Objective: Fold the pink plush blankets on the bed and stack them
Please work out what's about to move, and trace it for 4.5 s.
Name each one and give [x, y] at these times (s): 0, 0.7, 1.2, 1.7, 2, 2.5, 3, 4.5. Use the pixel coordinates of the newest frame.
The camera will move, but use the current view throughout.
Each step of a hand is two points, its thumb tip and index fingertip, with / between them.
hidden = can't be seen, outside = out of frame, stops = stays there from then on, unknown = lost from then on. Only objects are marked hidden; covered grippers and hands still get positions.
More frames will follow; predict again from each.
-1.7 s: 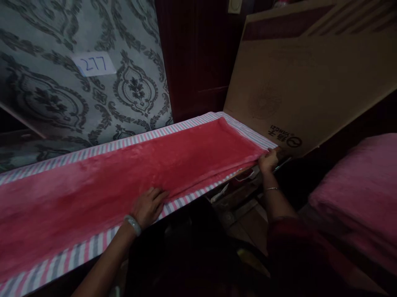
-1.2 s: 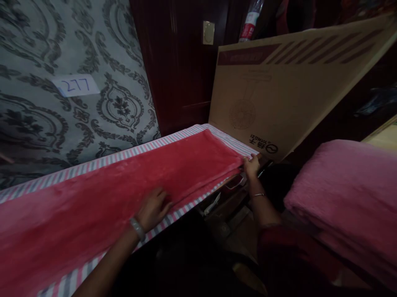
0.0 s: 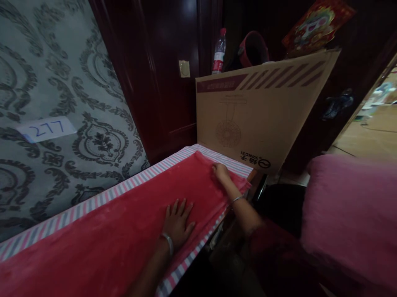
red-pink plush blanket: [118, 236] [127, 225] [122, 233] [145, 223] [150, 221] [155, 216] [152, 223] [85, 277]
left hand: [192, 222]/[192, 205] [192, 226]/[192, 206] [179, 209]/[181, 197] [157, 195]/[155, 185] [146, 185]/[145, 188] [145, 185]/[142, 191] [147, 182]/[143, 190] [165, 244]/[161, 224]

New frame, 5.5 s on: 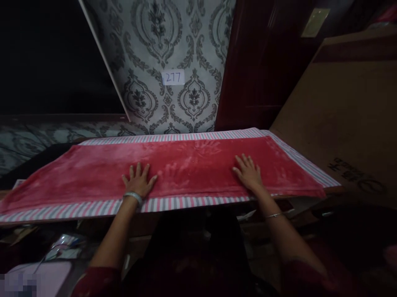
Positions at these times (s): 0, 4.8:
left hand: [154, 177]/[148, 167] [121, 164]/[118, 158]
right hand: [235, 168]/[238, 159] [232, 175]/[233, 166]

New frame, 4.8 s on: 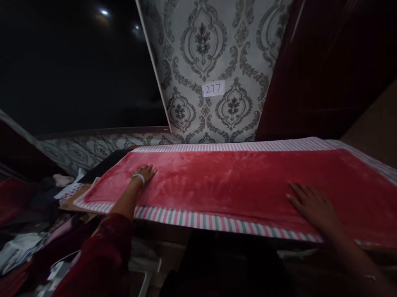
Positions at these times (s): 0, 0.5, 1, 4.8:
red-pink plush blanket: [220, 181] [219, 182] [205, 177] [212, 172]
left hand: [165, 169]/[162, 163] [212, 177]/[211, 171] [212, 175]/[210, 165] [213, 170]/[212, 164]
right hand: [288, 195]/[288, 184] [240, 184]/[237, 172] [242, 179]/[240, 166] outside

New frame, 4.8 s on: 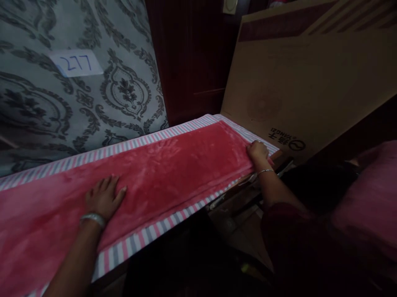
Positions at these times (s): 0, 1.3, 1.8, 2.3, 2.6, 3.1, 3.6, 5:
red-pink plush blanket: [118, 190] [130, 202] [98, 215] [67, 232] [71, 225] [110, 212] [111, 207] [63, 227]
left hand: [119, 186]/[121, 178] [126, 246]/[114, 227] [73, 283]/[69, 283] [78, 281]/[83, 268] [75, 283]/[82, 272] [54, 295]/[64, 278] [37, 295]/[29, 279] [98, 248]/[82, 232]

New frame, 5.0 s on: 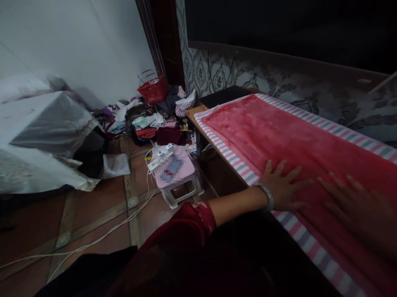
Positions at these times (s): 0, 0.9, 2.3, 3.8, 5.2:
red-pink plush blanket: [319, 165] [363, 204] [285, 157] [266, 144] [392, 222]
left hand: [311, 207]/[313, 181] [320, 227]/[340, 213] [252, 154]/[249, 138] [229, 131]/[224, 119] [300, 137]/[296, 123]
right hand: [328, 203]/[323, 181] [396, 160]/[391, 164] [290, 114]/[290, 117] [244, 108]/[244, 102] [329, 193]/[338, 174]

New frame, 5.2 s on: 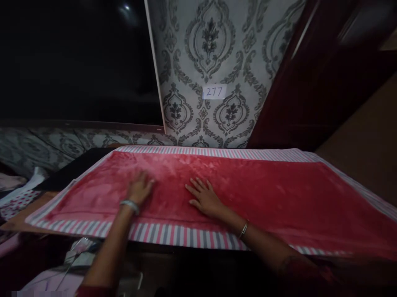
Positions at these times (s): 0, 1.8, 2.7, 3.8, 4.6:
red-pink plush blanket: [211, 191] [213, 177] [219, 178] [193, 189] [183, 186]
left hand: [157, 178]/[152, 169] [216, 179]/[213, 173] [279, 218]/[281, 212] unknown
right hand: [189, 200]/[185, 185] [395, 219]/outside outside [271, 213]/[262, 202] [230, 211]/[221, 203]

